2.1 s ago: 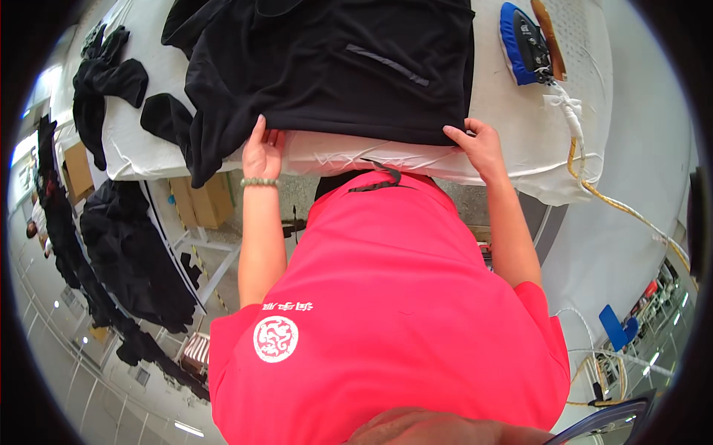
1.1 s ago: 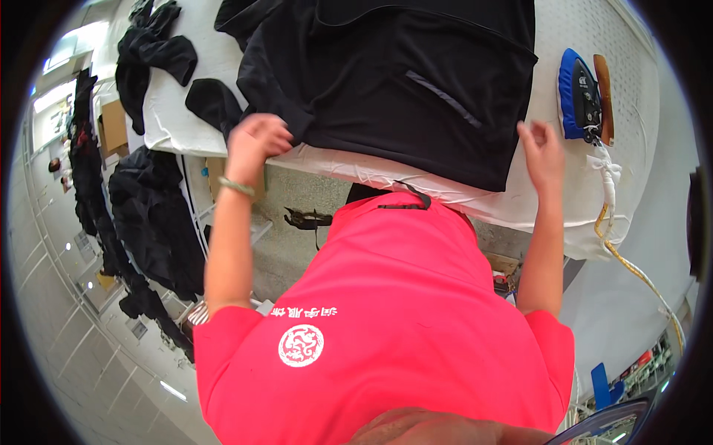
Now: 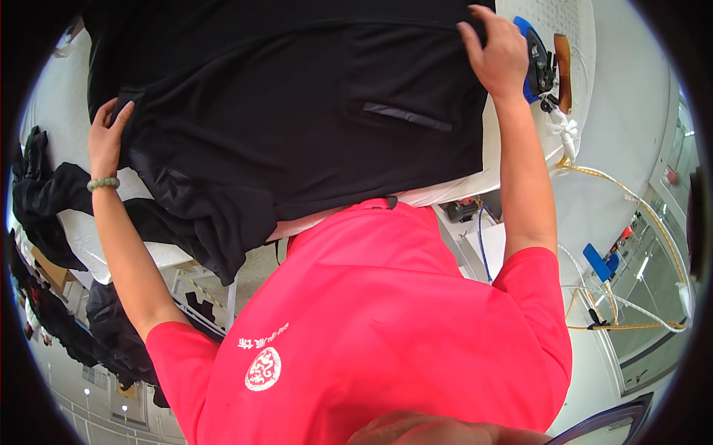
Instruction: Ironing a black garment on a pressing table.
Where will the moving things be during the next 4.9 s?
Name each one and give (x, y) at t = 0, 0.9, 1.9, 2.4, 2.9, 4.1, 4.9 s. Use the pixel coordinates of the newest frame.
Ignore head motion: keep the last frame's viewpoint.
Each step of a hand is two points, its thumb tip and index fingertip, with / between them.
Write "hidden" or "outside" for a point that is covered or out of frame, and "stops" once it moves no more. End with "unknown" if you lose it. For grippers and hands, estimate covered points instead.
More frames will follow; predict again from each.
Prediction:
black zip jacket: (301, 100) (319, 123) (334, 117) (348, 139) (340, 133) (336, 117) (343, 116)
left hand: (127, 103)/(123, 101) (275, 228)/(281, 221) (255, 174)/(237, 183) (346, 183)/(338, 179) (351, 177)/(345, 169) (270, 204)/(257, 205) (254, 182)/(237, 190)
right hand: (467, 14)/(486, 3) (462, 153)/(460, 149) (458, 142)/(468, 142) (406, 171)/(407, 164) (421, 163)/(423, 155) (466, 145)/(466, 145) (458, 149)/(465, 150)

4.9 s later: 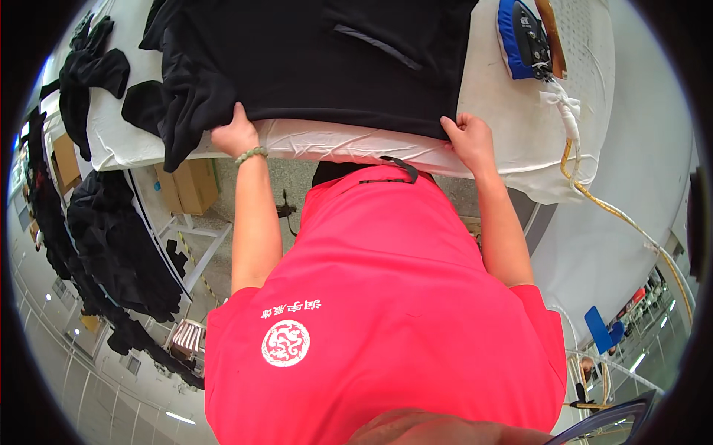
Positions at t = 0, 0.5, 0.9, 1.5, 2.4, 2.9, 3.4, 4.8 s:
black zip jacket: (323, 56) (304, 44) (325, 48) (315, 41) (307, 46) (318, 55) (330, 63) (315, 49)
left hand: (237, 101)/(221, 104) (391, 66)/(388, 34) (338, 16)/outside (417, 79)/(433, 56) (387, 53)/(375, 17) (425, 105)/(428, 69) (374, 125)/(374, 110) (235, 108)/(227, 98)
right hand: (441, 121)/(452, 128) (450, 58)/(464, 57) (417, 26)/(432, 3) (458, 72)/(467, 77) (399, 69)/(420, 34) (450, 107)/(463, 91) (439, 119)/(439, 126) (331, 95)/(311, 74)

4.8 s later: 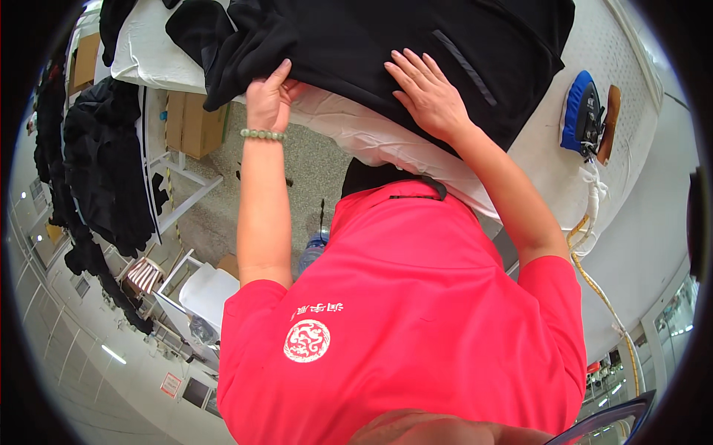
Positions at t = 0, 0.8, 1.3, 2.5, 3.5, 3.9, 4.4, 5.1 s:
black zip jacket: (401, 39) outside outside outside (395, 59) (377, 33) (367, 35) (377, 51)
blue steam iron with wooden handle: (588, 115) (588, 115) (588, 115) (587, 112) (536, 97) (367, 82) (381, 84) (458, 58)
left hand: (294, 62)/(288, 49) (309, 68)/(299, 69) (310, 69)/(298, 82) (452, 166)/(473, 126) (285, 77)/(273, 84) (289, 69)/(292, 80) (286, 73)/(289, 87) (302, 90)/(301, 105)
right hand: (396, 89)/(388, 61) (329, 75)/(323, 45) (359, 73)/(343, 50) (584, 126)/(614, 119) (545, 119)/(561, 103) (379, 98)/(382, 73) (401, 90)/(421, 73) (457, 54)/(485, 60)

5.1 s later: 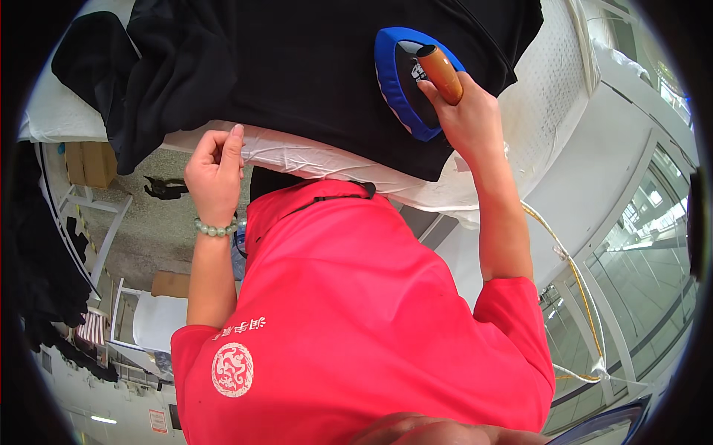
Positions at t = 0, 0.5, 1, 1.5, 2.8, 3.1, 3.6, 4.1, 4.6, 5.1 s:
black zip jacket: (317, 61) (317, 61) (317, 61) (341, 46) (368, 52) (367, 53) (350, 59) (342, 45) (326, 27) (324, 18)
blue steam iron with wooden handle: (419, 81) (426, 82) (435, 85) (513, 137) (521, 143) stops
left hand: (238, 128)/(239, 146) (252, 126)/(251, 142) (261, 121)/(259, 135) (386, 38)/(342, 17) (363, 40)/(319, 13) (361, 42)/(319, 16) (367, 42)/(324, 15) (434, 104)/(416, 53) unknown
right hand: (423, 83)/(445, 83) (431, 84)/(452, 86) (447, 92)/(462, 89) (527, 138)/(540, 139) (441, 121)/(431, 116) (442, 121)/(434, 117) (429, 113)/(426, 112) (470, 104)/(456, 97) (482, 71)/(491, 72) (493, 78)/(494, 75)

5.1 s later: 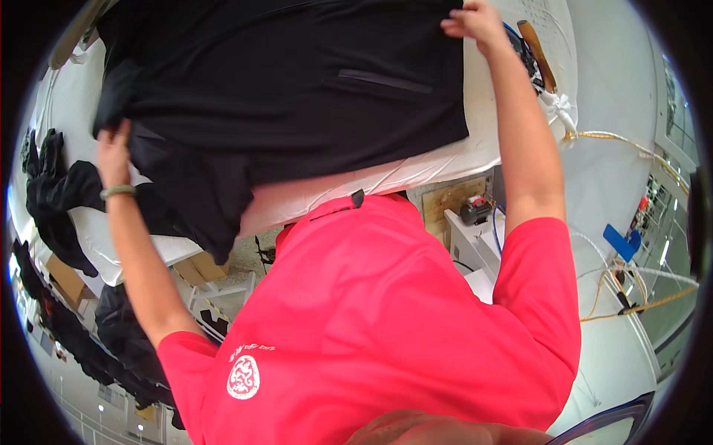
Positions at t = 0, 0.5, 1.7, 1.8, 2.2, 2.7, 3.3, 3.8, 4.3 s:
black zip jacket: (290, 83) (258, 24) (289, 84) (296, 80) (282, 92) (284, 84) (280, 94) stops
blue steam iron with wooden handle: (528, 58) (528, 58) (528, 58) (528, 58) (509, 57) (498, 117) (313, 148) (319, 136) (373, 129)
left hand: (125, 117)/(120, 113) (90, 159)/(99, 136) (188, 209)/(179, 213) (212, 185)/(183, 177) (461, 112)/(461, 77) (170, 213)/(151, 234) (180, 210)/(194, 212) (188, 208)/(202, 210) (181, 212)/(194, 217)
right hand: (449, 20)/(449, 17) (503, 40)/(497, 21) (466, 85)/(475, 82) (447, 100)/(463, 76) (517, 69)/(541, 50) (506, 121)/(510, 104) (319, 159)/(334, 141) (306, 153)/(332, 137) (369, 137)/(393, 127)

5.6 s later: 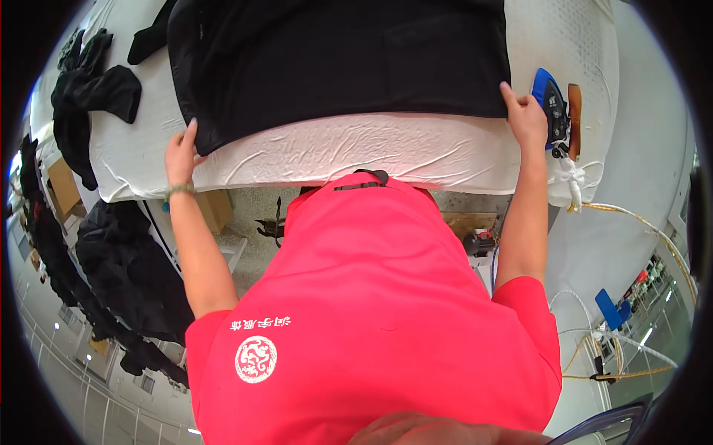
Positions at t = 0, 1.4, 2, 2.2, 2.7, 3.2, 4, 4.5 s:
black zip jacket: (340, 58) (347, 57) (340, 4) (341, 14) (345, 23) outside (357, 56) (337, 112)
left hand: (195, 117)/(200, 136) (194, 100)/(193, 118) (139, 80)/(147, 71) (166, 66)/(166, 73) (169, 66)/(180, 67) outside (220, 145)/(223, 136) (101, 254)/(101, 228)
right hand: (508, 86)/(514, 106) (516, 72)/(516, 80) (532, 51)/(521, 44) (511, 38)/(514, 41) (523, 30)/(517, 32) (536, 59)/(534, 55) (529, 92)/(509, 73) (585, 215)/(577, 198)

